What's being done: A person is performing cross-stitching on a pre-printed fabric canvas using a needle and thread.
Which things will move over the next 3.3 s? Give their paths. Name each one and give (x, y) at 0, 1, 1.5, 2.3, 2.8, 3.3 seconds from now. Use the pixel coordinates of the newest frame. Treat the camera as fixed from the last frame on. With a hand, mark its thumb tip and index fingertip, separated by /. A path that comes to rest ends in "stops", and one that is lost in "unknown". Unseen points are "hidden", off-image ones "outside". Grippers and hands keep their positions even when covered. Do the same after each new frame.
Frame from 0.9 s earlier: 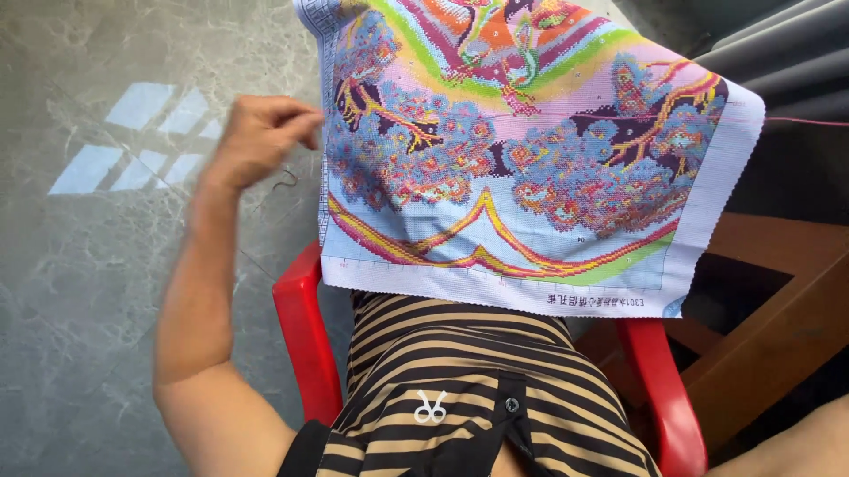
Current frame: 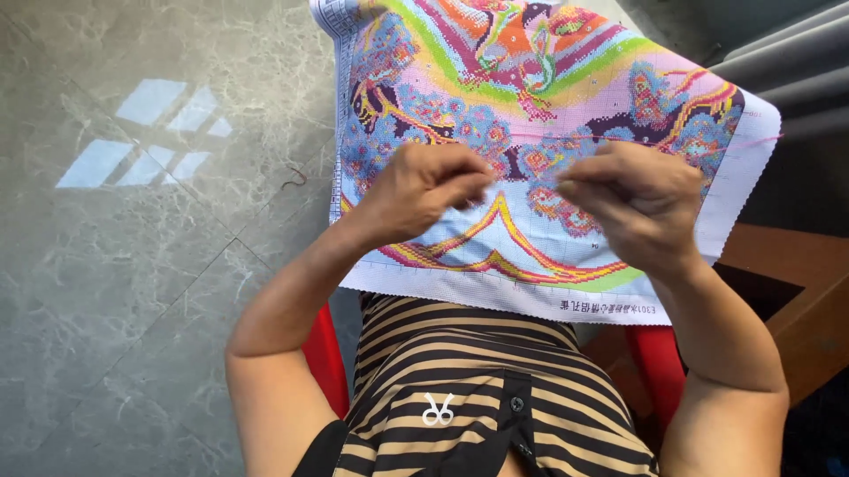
needle with pink thread: (562, 175) (561, 204) (556, 168) (493, 238) (515, 252) (533, 235)
left hand: (485, 178)/(482, 189) (556, 228)/(563, 171) (514, 222)/(519, 225) (490, 209)/(493, 204) (520, 240)/(526, 239) (529, 255)/(501, 262)
right hand: (559, 183)/(567, 179) (565, 215)/(564, 208) (573, 154)/(583, 158) (496, 262)/(489, 268) (516, 276)/(511, 276) (548, 224)/(555, 223)

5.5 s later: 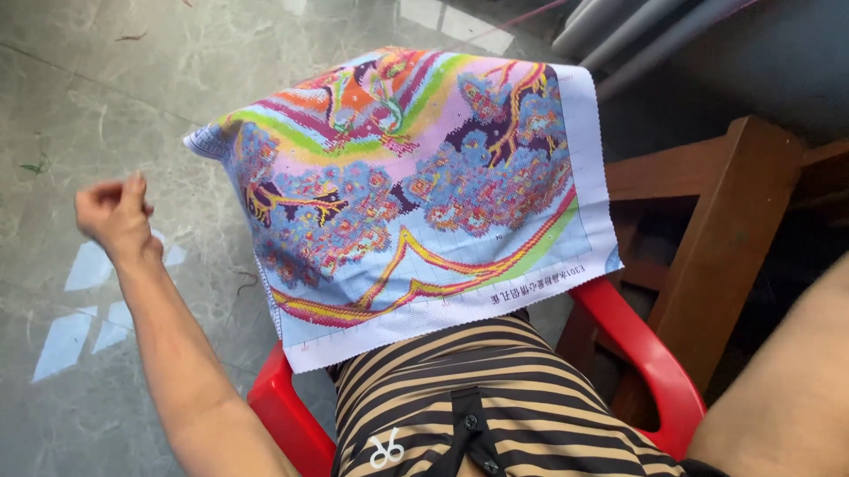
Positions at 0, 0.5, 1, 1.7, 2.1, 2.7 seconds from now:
left hand: (139, 175)/(119, 188) (362, 153)/(360, 141) (369, 329)/(384, 316) outside/(543, 381) outside/(551, 390) (541, 386)/(558, 333)

